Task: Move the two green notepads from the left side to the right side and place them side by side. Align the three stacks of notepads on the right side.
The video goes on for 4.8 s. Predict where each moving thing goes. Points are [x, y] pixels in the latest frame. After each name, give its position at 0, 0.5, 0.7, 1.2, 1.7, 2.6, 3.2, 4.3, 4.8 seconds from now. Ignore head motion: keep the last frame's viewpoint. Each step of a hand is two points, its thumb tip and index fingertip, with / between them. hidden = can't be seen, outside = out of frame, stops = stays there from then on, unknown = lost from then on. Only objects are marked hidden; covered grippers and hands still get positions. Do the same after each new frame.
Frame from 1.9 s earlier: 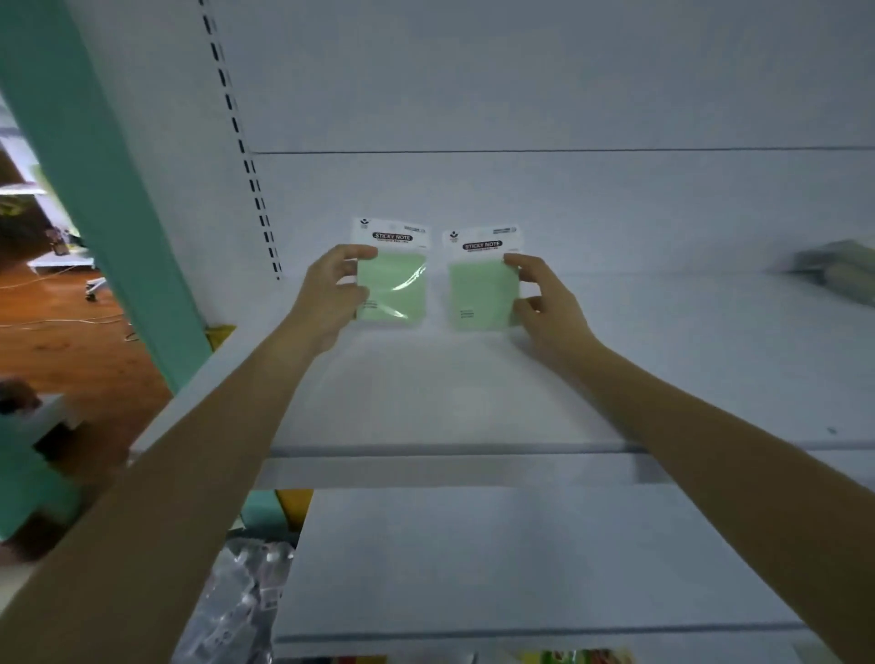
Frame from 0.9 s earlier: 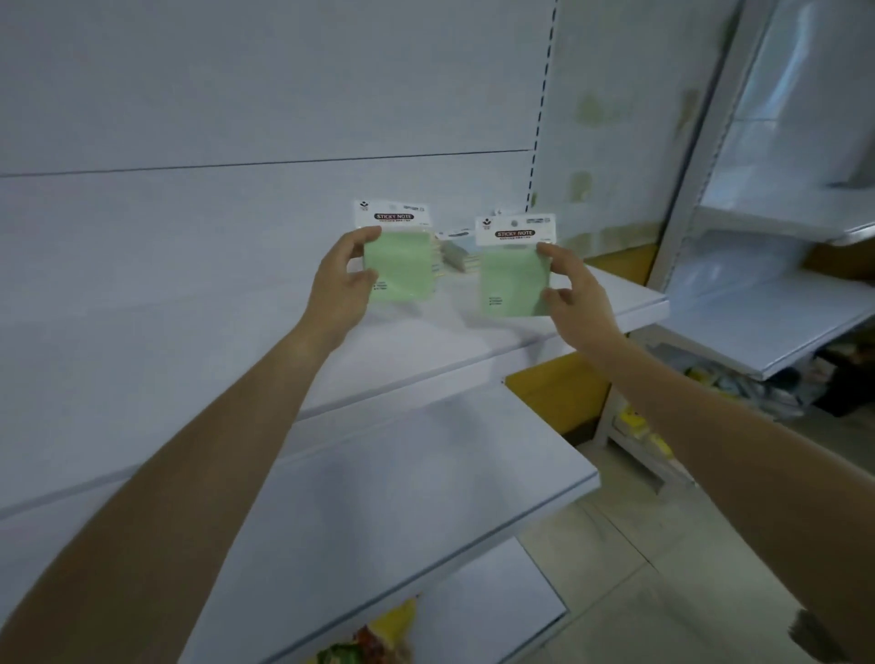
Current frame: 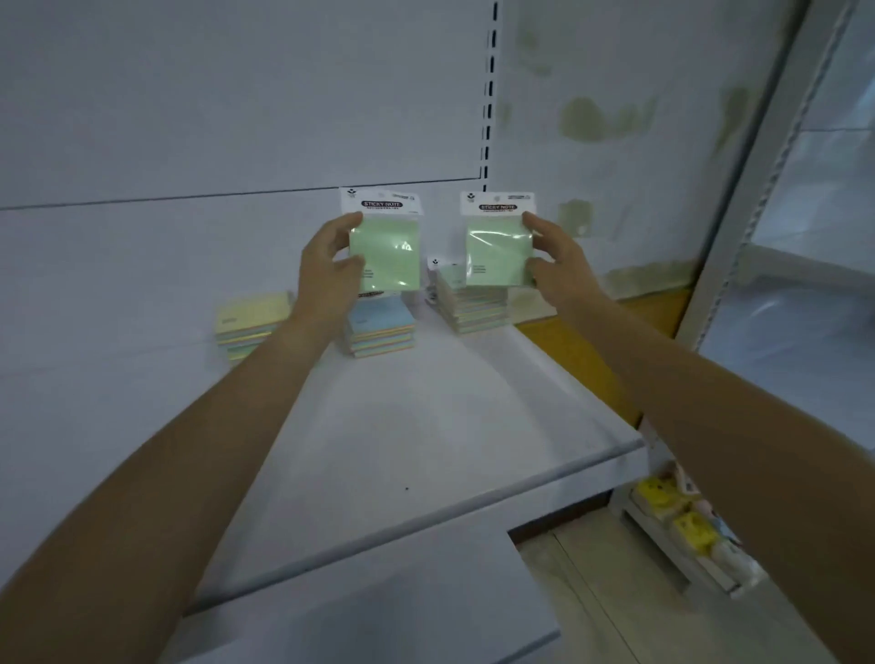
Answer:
green sticky note pack: [386, 244] [401, 247] [407, 240] [440, 240] [466, 242] [464, 259] stops
green sticky note pack: [498, 242] [465, 250] [464, 252] [481, 266] hidden hidden hidden hidden hidden
yellow-topped notepad stack: [253, 327] [253, 327] [253, 327] [253, 327] [253, 327] [253, 327] [274, 332] stops
left hand: [352, 268]/[359, 221] [375, 266]/[373, 223] [383, 258]/[382, 216] [417, 255]/[410, 220] [442, 251]/[435, 226] [304, 258]/[302, 235] [250, 330]/[237, 313] [256, 346]/[222, 303] [238, 325]/[223, 302]
right hand: [534, 266]/[526, 220] [493, 256]/[481, 231] [489, 259]/[477, 236] [510, 241]/[498, 224] [533, 253]/[520, 228] [370, 273]/[355, 237] [285, 333]/[297, 301] [298, 342]/[298, 298] [291, 326]/[296, 299]

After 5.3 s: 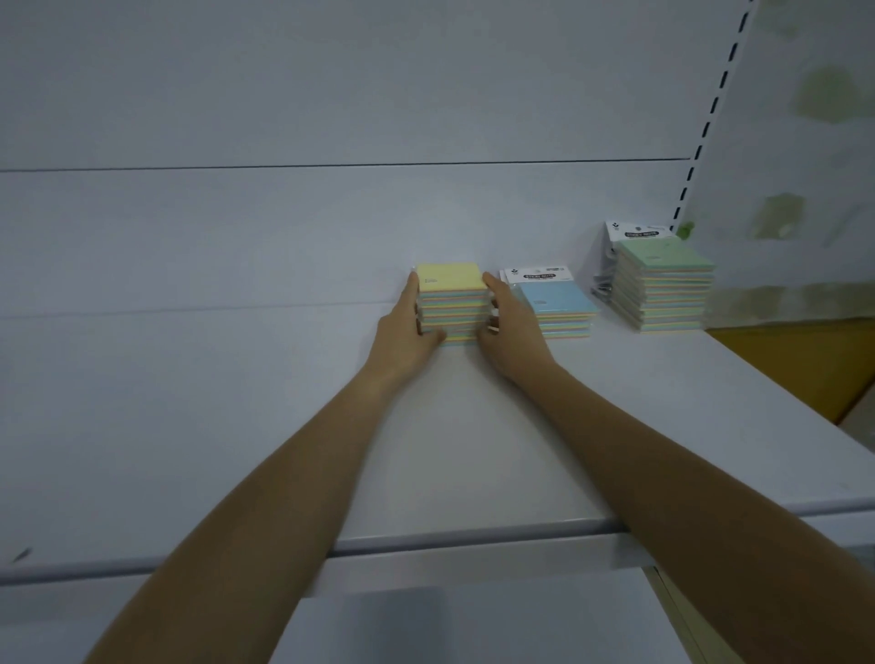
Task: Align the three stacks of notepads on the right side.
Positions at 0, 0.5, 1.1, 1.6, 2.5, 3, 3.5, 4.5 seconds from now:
blue-topped notepad stack: [554, 304] [554, 304] [552, 299] [539, 299] [540, 301] [519, 302] stops
left hand: [444, 335]/[417, 271] [443, 295]/[416, 269] [553, 315]/[543, 275] [549, 319]/[528, 290] [558, 331]/[534, 289] [626, 270]/[613, 223] [659, 274]/[652, 252] [657, 313]/[629, 247]
right hand: [483, 329]/[481, 278] [476, 319]/[488, 271] [580, 326]/[578, 295] [570, 321]/[565, 293] [573, 331]/[574, 290] [682, 251]/[677, 211] [705, 278]/[704, 246] [701, 312]/[719, 255]

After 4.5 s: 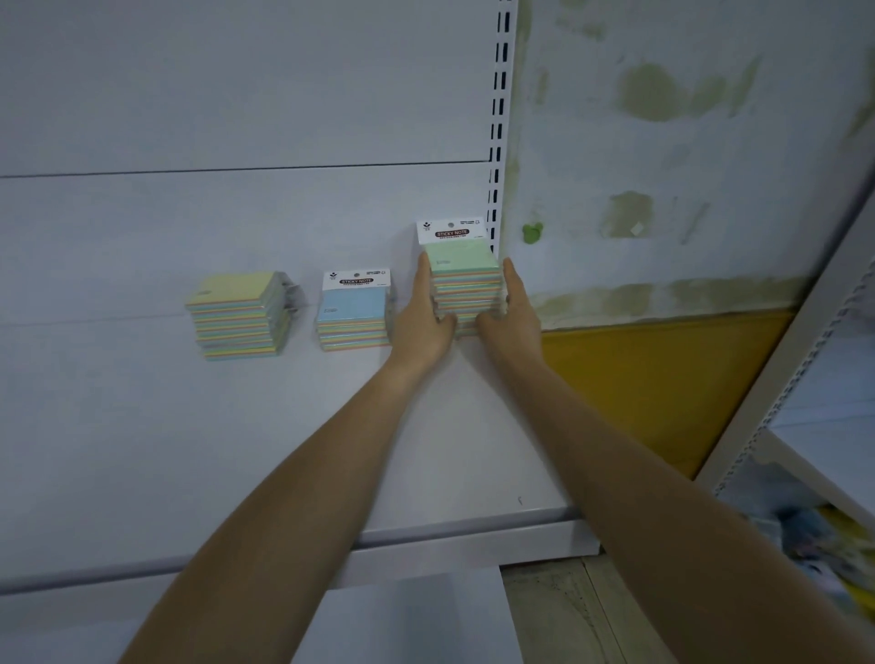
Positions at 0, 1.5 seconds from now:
left hand: [450, 319]/[422, 252] [434, 263]/[432, 230]
right hand: [486, 317]/[508, 258] [501, 275]/[513, 249]

